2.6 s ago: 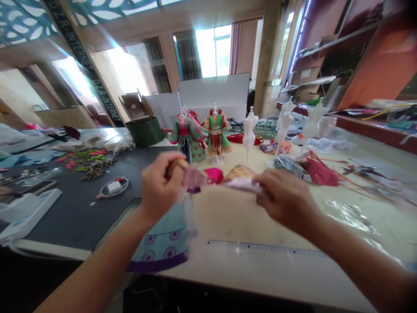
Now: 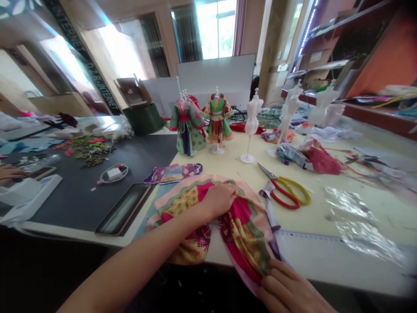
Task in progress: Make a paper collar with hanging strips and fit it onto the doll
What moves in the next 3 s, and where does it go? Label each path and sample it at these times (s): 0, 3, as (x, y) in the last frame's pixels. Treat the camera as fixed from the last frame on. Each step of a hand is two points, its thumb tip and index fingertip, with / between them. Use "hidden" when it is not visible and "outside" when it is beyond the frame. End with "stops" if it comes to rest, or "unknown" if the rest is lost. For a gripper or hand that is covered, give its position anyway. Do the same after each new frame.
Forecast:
round pink and yellow patterned fabric: (215, 217) (205, 208)
crumpled purple and white fabric scrap: (271, 213) (364, 268)
left hand: (236, 194)/(235, 195) (348, 279)/(343, 287)
right hand: (271, 291)/(257, 295) (390, 246)/(387, 255)

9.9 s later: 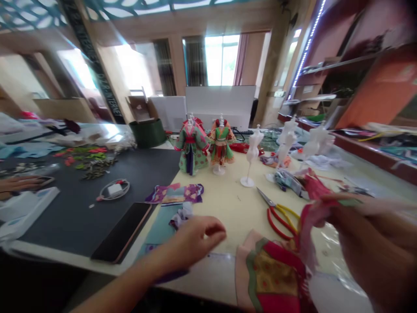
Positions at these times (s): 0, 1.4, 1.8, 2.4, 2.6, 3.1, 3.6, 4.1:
round pink and yellow patterned fabric: (287, 265) (260, 252) (263, 261) (250, 251) (250, 250) (247, 247) (258, 252) (257, 252)
left hand: (224, 232)/(225, 235) (234, 277)/(244, 264) (235, 280)/(241, 263) (214, 220)/(214, 222) (225, 242)/(225, 237) (217, 245)/(221, 249) (229, 247)/(228, 251) (230, 259)/(231, 269)

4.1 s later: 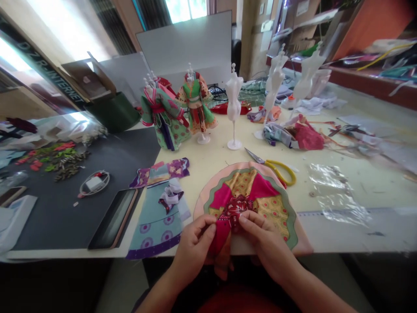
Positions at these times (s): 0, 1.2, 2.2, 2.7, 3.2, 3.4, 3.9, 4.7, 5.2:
round pink and yellow patterned fabric: (242, 210) (245, 215) (243, 224) (244, 222) (244, 222) (241, 219) (229, 213) (227, 208) (232, 215)
left hand: (216, 223)/(219, 230) (236, 232)/(242, 222) (235, 224)/(230, 227) (233, 224)/(231, 228) (235, 230)/(236, 234) (227, 219)/(230, 218) (219, 207)/(221, 209) (217, 196)/(218, 193) (222, 193)/(221, 193)
right hand: (240, 216)/(240, 224) (245, 235)/(240, 232) (268, 258)/(259, 234) (275, 251)/(261, 232) (282, 225)/(279, 227) (265, 199)/(265, 204) (231, 211)/(225, 200) (228, 198)/(226, 184) (249, 214)/(241, 193)

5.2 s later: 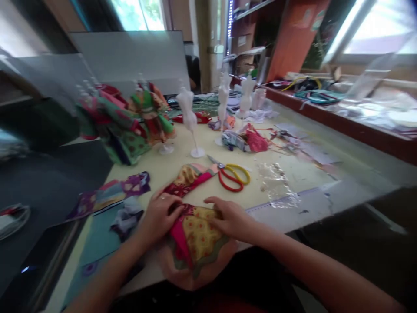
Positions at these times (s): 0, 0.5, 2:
left hand: (182, 205)/(182, 205) (185, 207)/(188, 198) (196, 224)/(196, 214)
right hand: (210, 220)/(202, 202) (231, 217)/(226, 206) (232, 219)/(227, 213)

